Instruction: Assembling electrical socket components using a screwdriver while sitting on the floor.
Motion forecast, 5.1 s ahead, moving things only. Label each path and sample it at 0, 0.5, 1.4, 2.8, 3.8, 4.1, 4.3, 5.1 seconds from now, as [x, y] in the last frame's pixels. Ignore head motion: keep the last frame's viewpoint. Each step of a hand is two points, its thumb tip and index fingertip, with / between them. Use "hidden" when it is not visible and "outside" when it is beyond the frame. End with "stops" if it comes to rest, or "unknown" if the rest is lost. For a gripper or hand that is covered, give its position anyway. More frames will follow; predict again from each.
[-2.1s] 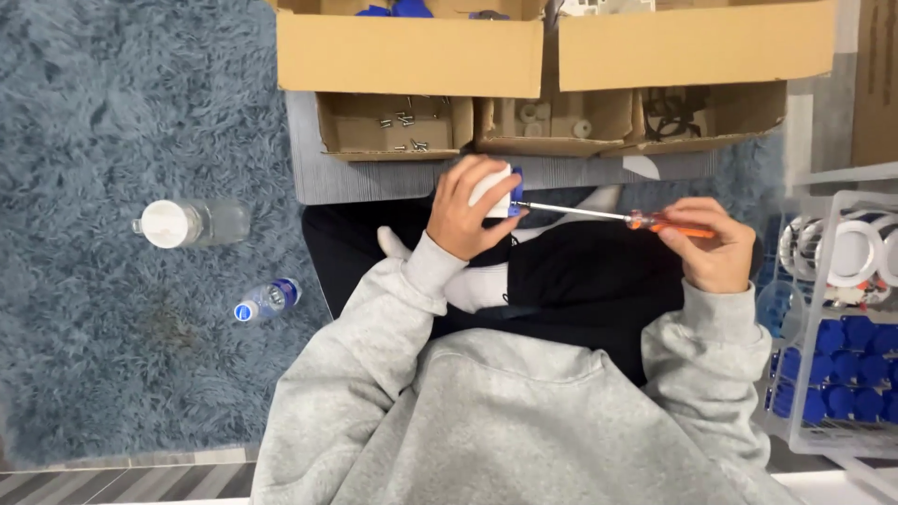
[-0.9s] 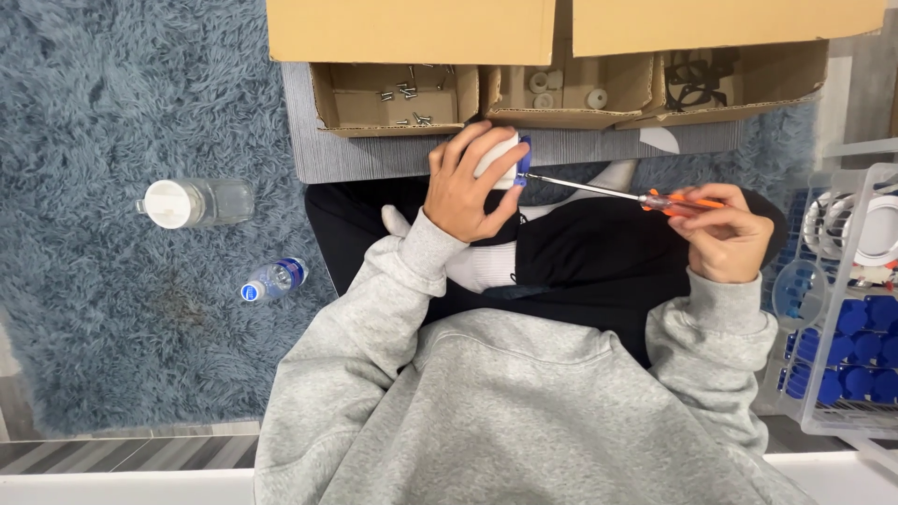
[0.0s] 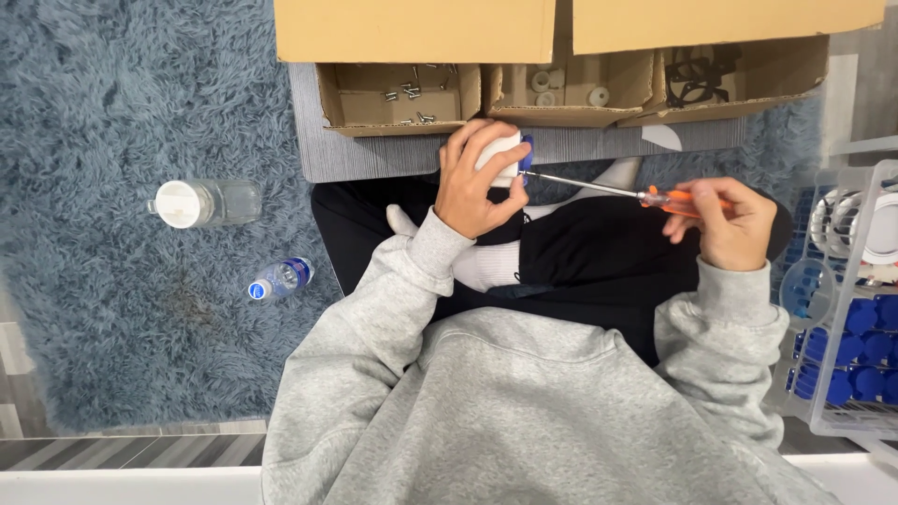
orange-handled screwdriver: [651, 198] [656, 193] [693, 186] [673, 204] [666, 189] [665, 189] [667, 190] [661, 197]
white and blue electrical socket: [505, 159] [505, 159] [504, 176] [514, 160] [515, 160] [516, 166] [520, 170] [522, 173]
left hand: [519, 181]/[528, 149] [524, 174]/[528, 147] [427, 119]/[428, 103] [538, 186]/[535, 163] [531, 180]/[539, 160] [531, 187]/[542, 167] [533, 191]/[545, 172] [531, 194]/[548, 175]
right hand: [699, 191]/[685, 190] [689, 218]/[697, 206] [725, 214]/[734, 197] [729, 213]/[734, 198] [727, 192]/[721, 183] [707, 201]/[711, 185] [700, 214]/[715, 200] [711, 192]/[695, 189]

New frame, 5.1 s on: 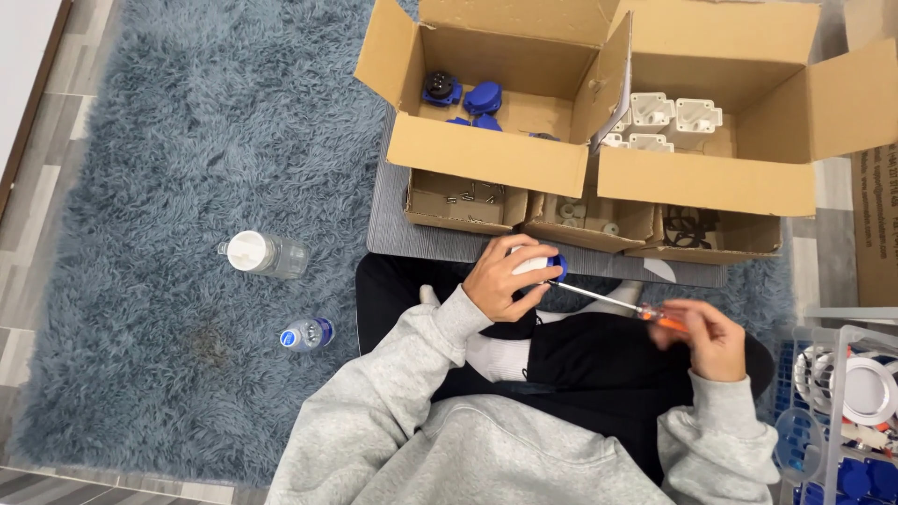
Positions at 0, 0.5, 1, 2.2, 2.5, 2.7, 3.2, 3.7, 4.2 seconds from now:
right hand: [686, 313]/[673, 309] [679, 326]/[682, 306] [683, 319]/[686, 309] [686, 307]/[672, 314] [683, 316]/[683, 310] [678, 325]/[685, 314] [688, 311]/[678, 309] [688, 314]/[675, 307] [692, 327]/[691, 316]

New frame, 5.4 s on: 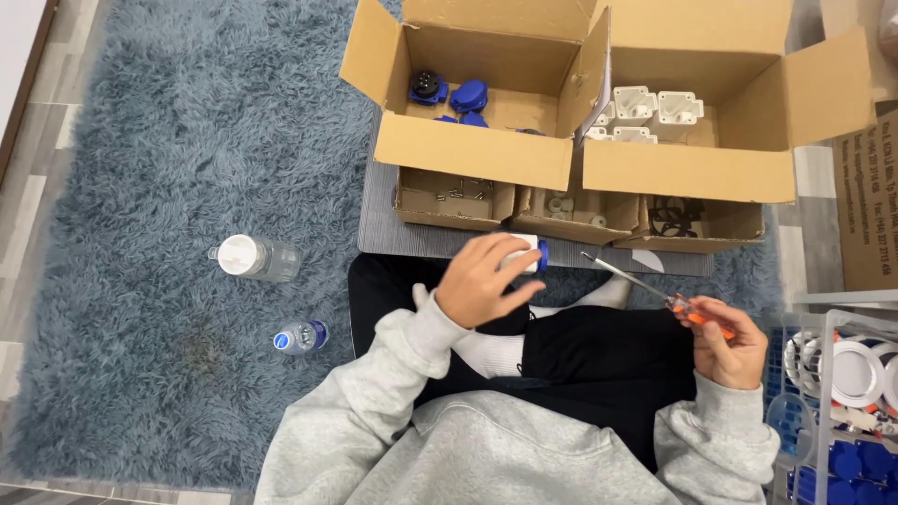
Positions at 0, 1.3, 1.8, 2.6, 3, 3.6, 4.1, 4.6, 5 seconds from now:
orange-handled screwdriver: [672, 302] [647, 311] [644, 308] [639, 308] stops
left hand: [540, 280]/[535, 250] [539, 282]/[542, 265] [535, 281]/[542, 266] stops
right hand: [707, 328]/[709, 308] [696, 317]/[695, 310] [692, 312]/[690, 305] [671, 321]/[672, 307] [677, 311]/[663, 302] [674, 306]/[663, 301] [665, 321]/[669, 298] [665, 319]/[671, 304] [668, 304]/[662, 296]

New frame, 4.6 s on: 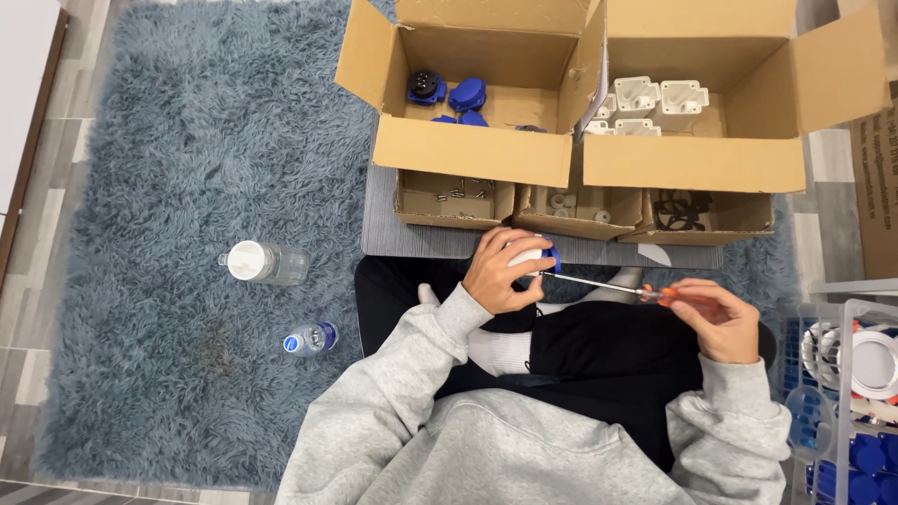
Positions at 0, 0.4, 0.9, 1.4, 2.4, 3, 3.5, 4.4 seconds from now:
right hand: [675, 310]/[681, 294] [677, 294]/[671, 286] [683, 296]/[669, 292] [683, 294]/[672, 291] [677, 312]/[683, 304] [673, 312]/[683, 305] [687, 296]/[677, 289] [673, 310]/[675, 296]

